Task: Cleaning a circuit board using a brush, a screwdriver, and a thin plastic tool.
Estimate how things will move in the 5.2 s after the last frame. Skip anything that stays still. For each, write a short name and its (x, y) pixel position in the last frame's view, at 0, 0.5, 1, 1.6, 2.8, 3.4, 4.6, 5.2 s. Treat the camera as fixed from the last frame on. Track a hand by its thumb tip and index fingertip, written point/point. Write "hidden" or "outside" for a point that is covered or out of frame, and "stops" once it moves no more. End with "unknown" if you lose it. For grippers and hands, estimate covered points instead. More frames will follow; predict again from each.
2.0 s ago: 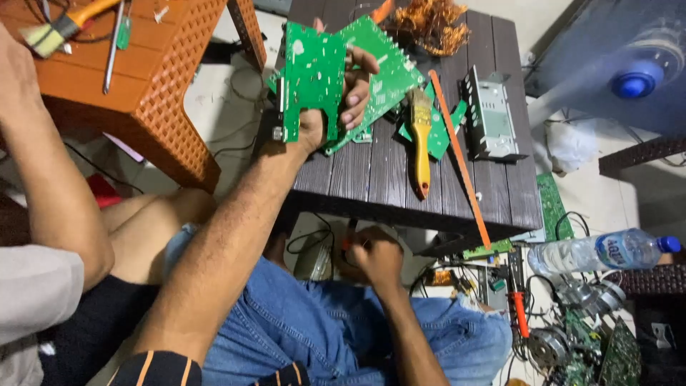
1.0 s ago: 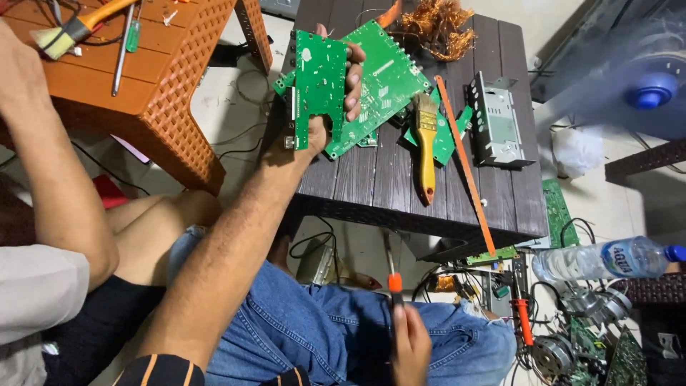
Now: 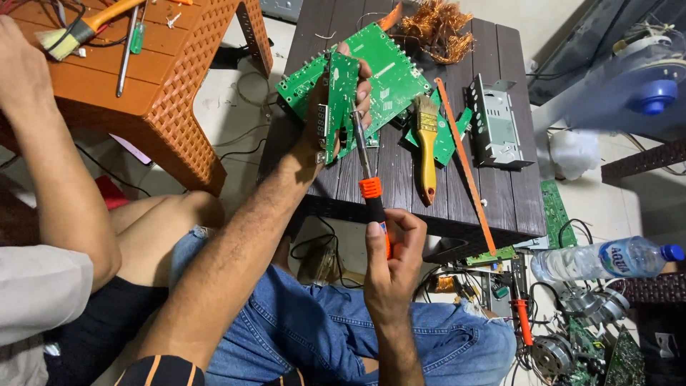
orange and black soldering iron: (371, 190) (365, 187) (364, 186) (363, 187) (355, 186) (355, 186) (352, 183) (360, 183)
left hand: (338, 56)/(366, 74) (331, 57)/(363, 76) (330, 60)/(362, 76) (333, 58)/(366, 75) (323, 59)/(361, 74) (322, 59)/(360, 74) (324, 57)/(362, 75) (325, 52)/(363, 76)
right hand: (375, 228)/(385, 213) (371, 223)/(380, 210) (369, 224)/(379, 210) (366, 225)/(374, 214) (355, 223)/(362, 214) (354, 222)/(361, 212) (351, 218)/(357, 211) (361, 221)/(369, 207)

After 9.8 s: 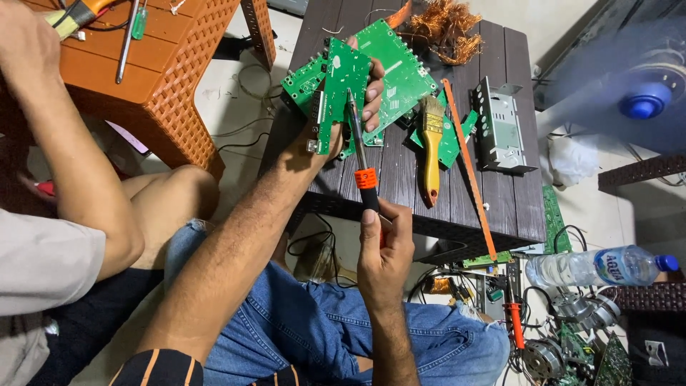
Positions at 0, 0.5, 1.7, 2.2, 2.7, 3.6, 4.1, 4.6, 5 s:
orange and black soldering iron: (366, 180) (365, 178) (381, 180) (375, 179) (386, 178) (371, 180) stops
left hand: (345, 46)/(381, 72) (343, 46)/(380, 71) (357, 49)/(390, 87) (357, 58)/(393, 96) (362, 62)/(398, 102) (355, 57)/(389, 94) (352, 57)/(390, 93) (358, 52)/(388, 92) (353, 57)/(390, 93)
right hand: (368, 216)/(370, 206) (367, 213)/(370, 205) (382, 216)/(388, 202) (378, 216)/(386, 201) (388, 216)/(392, 203) (374, 214)/(380, 203) stops

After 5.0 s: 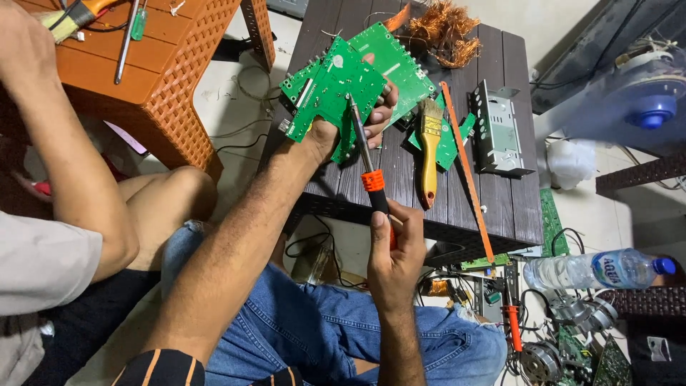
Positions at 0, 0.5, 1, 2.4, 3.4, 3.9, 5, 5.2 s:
left hand: (353, 60)/(390, 96) (353, 59)/(390, 96) (353, 61)/(387, 96) (343, 49)/(377, 75) (351, 53)/(381, 78) (343, 48)/(374, 76) (347, 50)/(380, 72) (345, 48)/(380, 70)
right hand: (378, 218)/(382, 207) (375, 217)/(378, 207) (372, 215)/(375, 206) (372, 218)/(377, 208) (364, 222)/(371, 210) (369, 219)/(375, 209) (363, 216)/(366, 208) (362, 218)/(365, 211)

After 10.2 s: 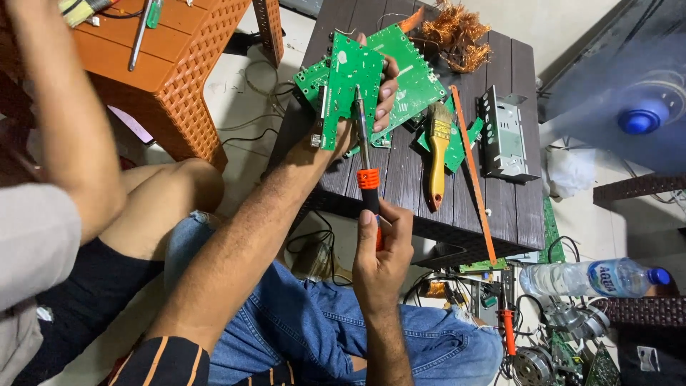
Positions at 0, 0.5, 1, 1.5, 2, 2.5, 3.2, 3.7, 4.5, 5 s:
left hand: (354, 42)/(393, 69) (355, 43)/(392, 71) (359, 44)/(395, 78) (362, 44)/(397, 80) (362, 44)/(397, 77) (365, 45)/(399, 80) (364, 47)/(400, 81) (366, 44)/(398, 81) stops
right hand: (366, 216)/(371, 207) (371, 215)/(375, 208) (369, 216)/(376, 206) (369, 216)/(377, 204) (375, 216)/(382, 205) (372, 215)/(381, 205) (369, 214)/(378, 204) (367, 215)/(379, 204) (362, 218)/(373, 211) (378, 215)/(385, 200)

